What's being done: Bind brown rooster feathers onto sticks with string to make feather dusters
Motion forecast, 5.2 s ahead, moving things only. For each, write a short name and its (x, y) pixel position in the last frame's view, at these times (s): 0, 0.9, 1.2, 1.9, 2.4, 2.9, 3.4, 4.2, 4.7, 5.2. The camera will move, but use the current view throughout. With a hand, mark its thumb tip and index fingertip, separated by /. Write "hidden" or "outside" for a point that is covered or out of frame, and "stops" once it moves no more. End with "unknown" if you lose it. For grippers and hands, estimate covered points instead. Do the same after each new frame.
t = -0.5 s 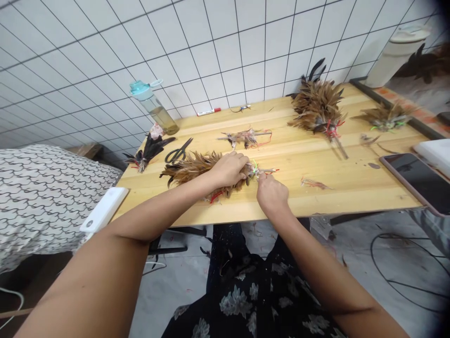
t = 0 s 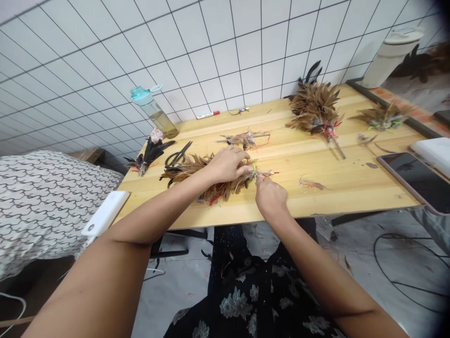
brown feather duster: (200, 171) (211, 184) (211, 186) (204, 167) (205, 166) (210, 183) (211, 184) (205, 166) stops
left hand: (251, 170)/(249, 161) (249, 170)/(243, 171) (253, 176)/(252, 177) (257, 181)/(255, 181) (254, 176)/(260, 172) (253, 176)/(255, 177) (254, 177)/(257, 176) (256, 171)/(257, 172) stops
right hand: (261, 182)/(260, 182) (265, 184)/(263, 184) (264, 183)/(263, 184) (261, 177)/(260, 180) (260, 178)/(260, 178) (257, 179)/(257, 179) (258, 178)/(258, 178) (258, 175)/(257, 175) (259, 173)/(257, 172) unknown

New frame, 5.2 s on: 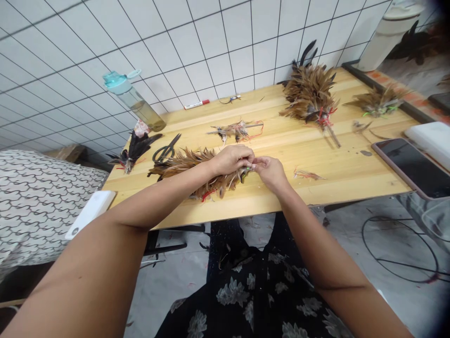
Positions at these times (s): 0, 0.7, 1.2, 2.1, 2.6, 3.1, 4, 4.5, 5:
brown feather duster: (197, 161) (198, 161) (197, 162) (193, 160) (191, 161) (191, 158) (205, 74) (165, 58) (213, 79)
left hand: (253, 164)/(248, 165) (247, 160)/(246, 162) (237, 160)/(239, 163) (236, 158)/(239, 160) (242, 172)/(244, 156) (235, 160)/(240, 157) (245, 130)/(246, 133) (217, 138)/(225, 140) (231, 138)/(230, 138)

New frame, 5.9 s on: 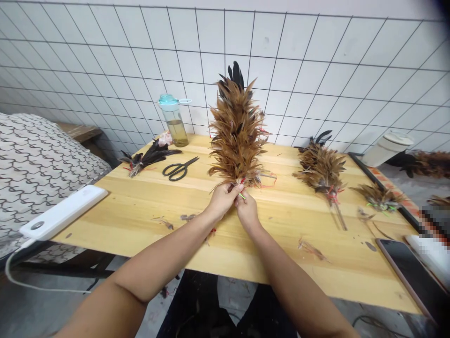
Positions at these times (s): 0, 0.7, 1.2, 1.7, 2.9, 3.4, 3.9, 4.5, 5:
brown feather duster: (237, 131) (296, 117) (352, 150) hidden (348, 174) stops
loose brown feather: (312, 251) (312, 251) (312, 251) (312, 251) (312, 251) (312, 251) (295, 235) (307, 188) (318, 147)
left hand: (244, 185)/(241, 193) (245, 184)/(241, 178) (245, 188)/(242, 183) (245, 192)/(244, 187) (246, 194)/(245, 189) (247, 197)/(248, 194) (285, 259)/(291, 239) (287, 189)/(284, 179) (276, 169)/(271, 165)
right hand: (236, 192)/(232, 195) (273, 178)/(267, 183) (367, 179)/(356, 188) unknown

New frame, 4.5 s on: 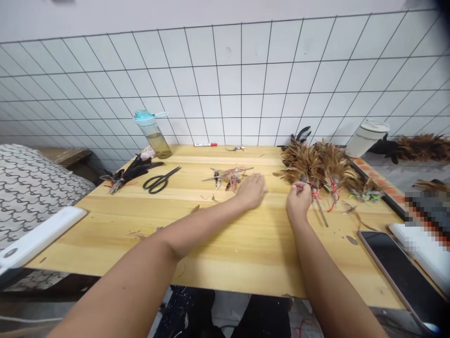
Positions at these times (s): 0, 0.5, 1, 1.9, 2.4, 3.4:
small blue and white object: (239, 148) (239, 148) (239, 148) (238, 146) (238, 145) (261, 154)
loose brown feather: (251, 178) (245, 156) stops
left hand: (266, 189)/(264, 179) (257, 170)/(253, 167) (275, 159)/(271, 156) unknown
right hand: (294, 186)/(294, 185) (293, 189)/(293, 185) (285, 191)/(284, 187) (279, 193)/(276, 195) (278, 192)/(275, 194) unknown

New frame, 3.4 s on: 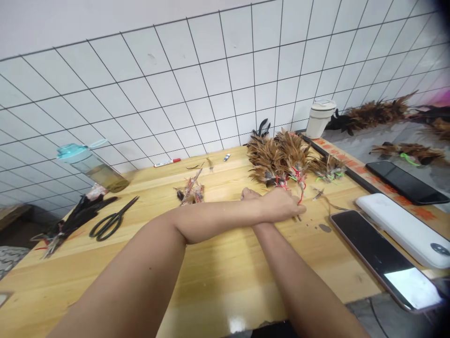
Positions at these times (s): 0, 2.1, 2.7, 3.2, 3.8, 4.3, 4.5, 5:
gray feather scraps with red string: (129, 286) (129, 286) (129, 286) (129, 286) (129, 286) (129, 284) (152, 253) (149, 226)

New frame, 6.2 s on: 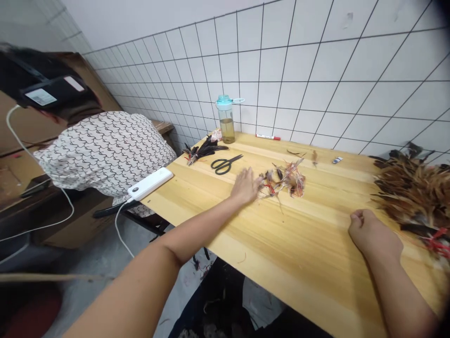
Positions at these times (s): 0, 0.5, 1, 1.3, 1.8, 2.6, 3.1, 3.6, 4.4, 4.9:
thin bare stick: (289, 174) (289, 174) (289, 174) (289, 174) hidden hidden hidden (304, 194) (292, 156) (266, 156)
tangle of feather and string scraps: (292, 178) (292, 178) (292, 178) (292, 178) (290, 198) stops
small blue and white object: (337, 161) (337, 161) (337, 161) (337, 161) (337, 161) (336, 162) (306, 161) (304, 164) stops
loose brown feather: (314, 157) (314, 157) (314, 157) (318, 168) (328, 198) stops
left hand: (260, 176)/(250, 168) (274, 148)/(273, 148) (303, 147)/(302, 147) (321, 157)/(323, 158) (314, 177)/(318, 184) (342, 167)/(341, 158) (307, 166)/(311, 164) (306, 190)/(306, 193) (298, 133)/(297, 132) (268, 142)/(261, 144)

